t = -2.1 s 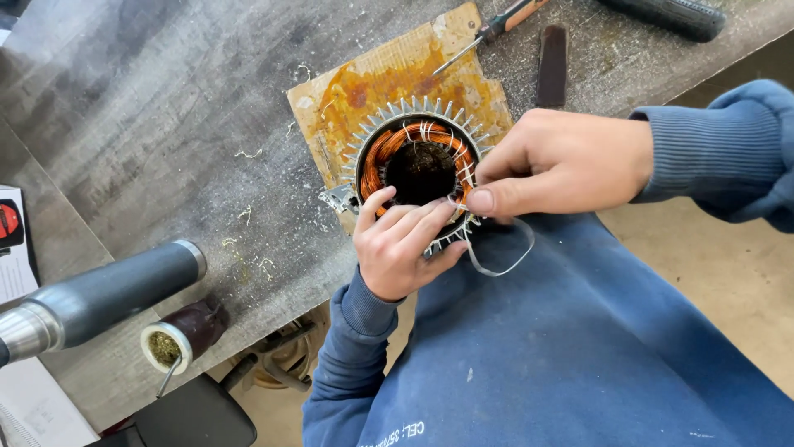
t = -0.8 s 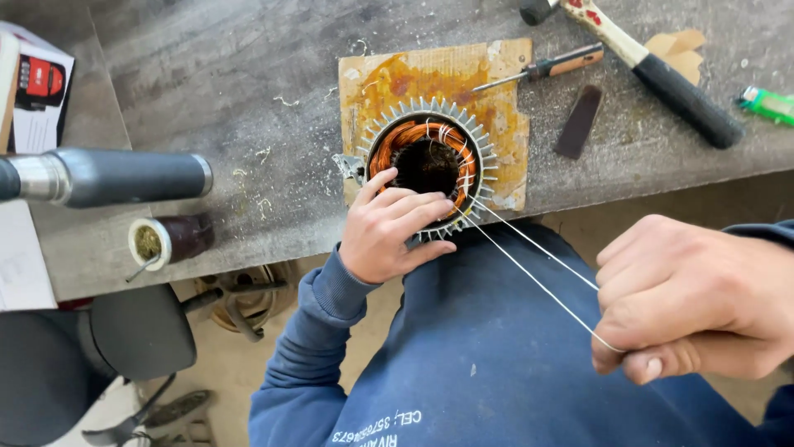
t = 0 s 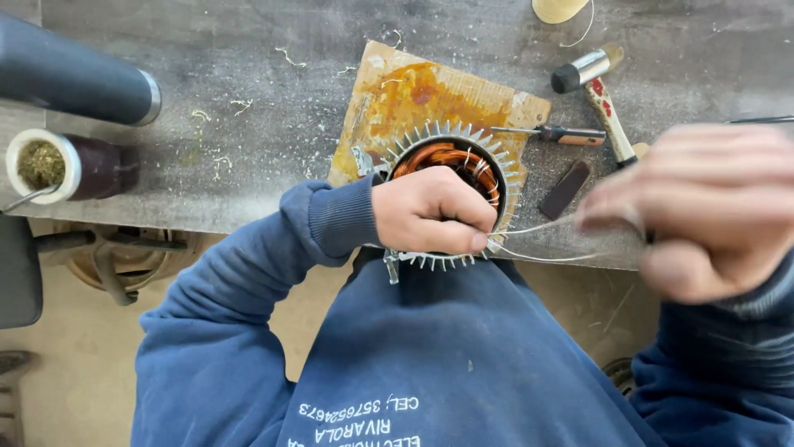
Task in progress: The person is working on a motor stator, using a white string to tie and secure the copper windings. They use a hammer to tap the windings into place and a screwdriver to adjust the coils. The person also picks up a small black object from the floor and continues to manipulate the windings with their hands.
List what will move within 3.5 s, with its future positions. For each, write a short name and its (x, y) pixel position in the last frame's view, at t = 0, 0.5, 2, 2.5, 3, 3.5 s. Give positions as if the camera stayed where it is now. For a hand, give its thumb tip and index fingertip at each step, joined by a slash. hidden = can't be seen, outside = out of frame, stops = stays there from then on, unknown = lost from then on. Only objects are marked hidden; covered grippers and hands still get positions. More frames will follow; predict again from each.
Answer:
finned motor stator with copper windings: (447, 195) (422, 180) (415, 155) (435, 167) (469, 170) (445, 178)
white lacing string: (546, 242) (507, 226) hidden (503, 209) (556, 219) (537, 219)
left hand: (488, 248)/(461, 246) (491, 197)/(441, 199) (491, 175)/(455, 188) (494, 171)/(455, 183) (482, 154)/(430, 166) (493, 144)/(441, 145)
right hand: (640, 229)/(579, 216) (469, 211)/(439, 120) (461, 186)/(447, 116) (453, 189)/(453, 115) (537, 203)/(573, 158) (597, 245)/(595, 239)

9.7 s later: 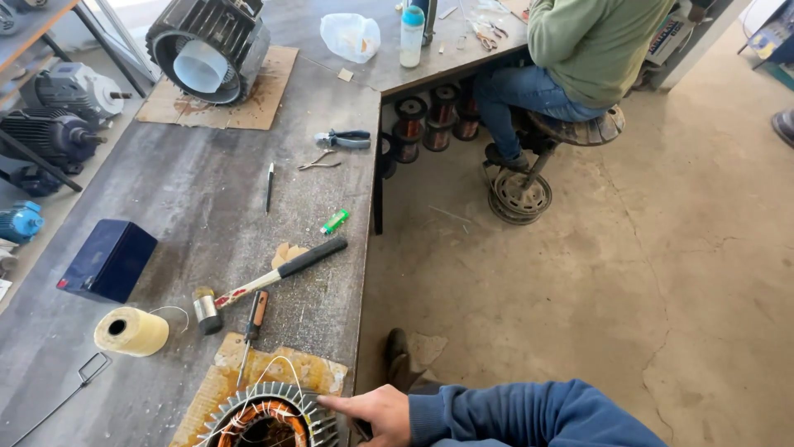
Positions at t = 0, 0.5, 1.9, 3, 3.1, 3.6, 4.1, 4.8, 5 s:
finned motor stator with copper windings: (263, 425) outside outside outside outside outside outside outside outside
white lacing string: hidden (251, 404) outside outside outside outside outside outside outside
right hand: outside/(323, 398) outside/(313, 412) outside outside outside outside outside outside outside

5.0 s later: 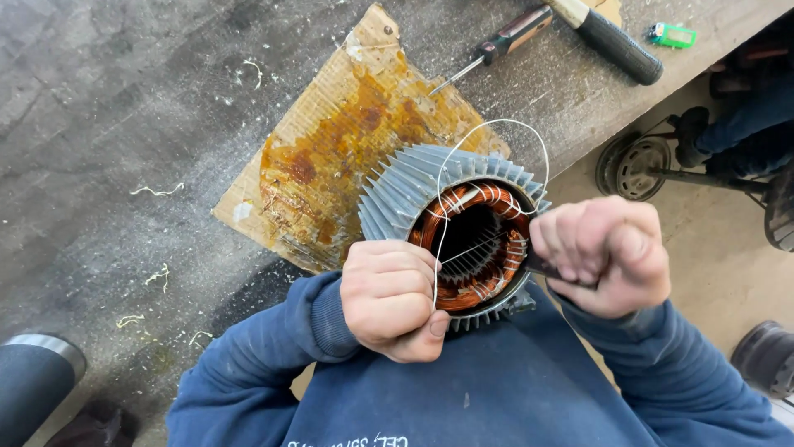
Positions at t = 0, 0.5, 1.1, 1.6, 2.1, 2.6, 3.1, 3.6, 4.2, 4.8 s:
finned motor stator with copper windings: (457, 236) (473, 247) (528, 271) (625, 297) (506, 266) (456, 262) (449, 250) (436, 236) stops
white lacing string: (447, 161) (451, 162) (506, 173) (607, 208) (706, 242) (610, 186) (560, 261) (571, 258) (588, 264) (572, 266)
small flat black piece: (543, 266) hidden hidden hidden hidden (551, 92) stops
left hand: (445, 314)/(418, 316) (447, 313)/(416, 319) (520, 306)/(483, 351) (769, 252)/(697, 280) (560, 268)/(538, 252) (521, 275)/(511, 256) (554, 288)/(509, 256) (532, 287)/(498, 260) (530, 292)/(497, 261) (530, 284)/(497, 261)
right hand: (622, 239)/(591, 268) (577, 250)/(562, 280) (532, 119)/(539, 123) (697, 257)/(605, 233) outside/(790, 203) (731, 185)/(688, 170) (545, 248)/(538, 231) (524, 230)/(519, 221) (521, 244)/(526, 220) (533, 204)/(564, 236)

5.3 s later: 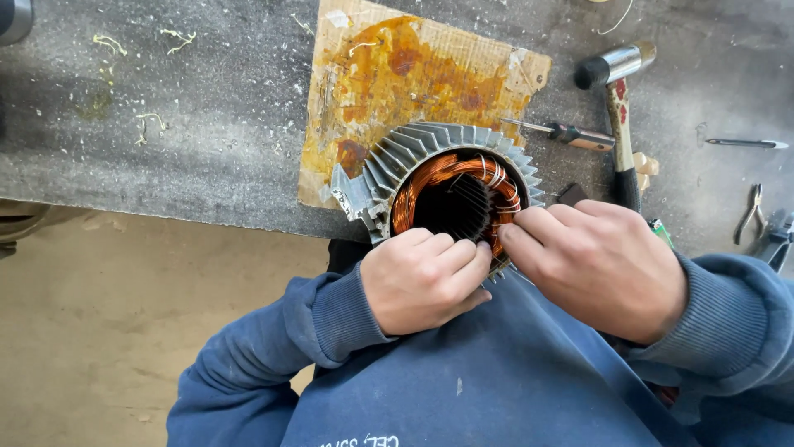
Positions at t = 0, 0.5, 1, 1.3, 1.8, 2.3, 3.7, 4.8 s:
white lacing string: (551, 298) (566, 304) (568, 307) (553, 289) (570, 313) (568, 310) (580, 310) hidden
left hand: (492, 288)/(482, 252) (499, 295)/(484, 254) (502, 292)/(487, 249) (500, 293)/(483, 255) (497, 294)/(480, 264) (489, 293)/(479, 265) (504, 300)/(481, 269) (484, 286)/(484, 252)
right hand: (521, 233)/(538, 258) (522, 225)/(545, 252) (500, 238)/(541, 244) (531, 233)/(532, 231) (478, 226)/(510, 250) (464, 221)/(486, 229) (487, 251)/(492, 243) unknown

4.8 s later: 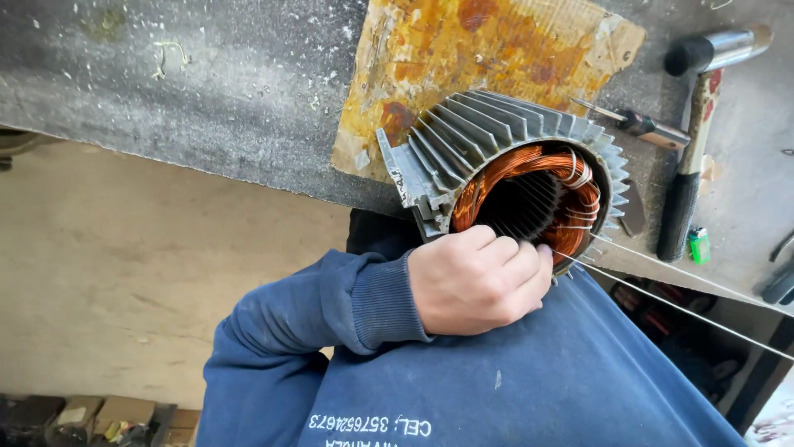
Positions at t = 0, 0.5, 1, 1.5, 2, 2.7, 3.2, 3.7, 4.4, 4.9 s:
finned motor stator with copper windings: (515, 189) (517, 189) (534, 199) (611, 245) (566, 230) (558, 211) (573, 201) (574, 210) (554, 218) (594, 231)
white lacing string: hidden hidden hidden (756, 290) (755, 111) (709, 256) (778, 277) (779, 307) (755, 298) (761, 305)
left hand: (545, 293)/(548, 253) (543, 280)/(547, 250) (562, 260)/(539, 274) (655, 353)/(566, 320) (704, 284)/(606, 284) (676, 294)/(644, 294) (673, 318)/(671, 299) (644, 323)/(664, 319) (574, 224)/(554, 238) (680, 235)/(650, 235)

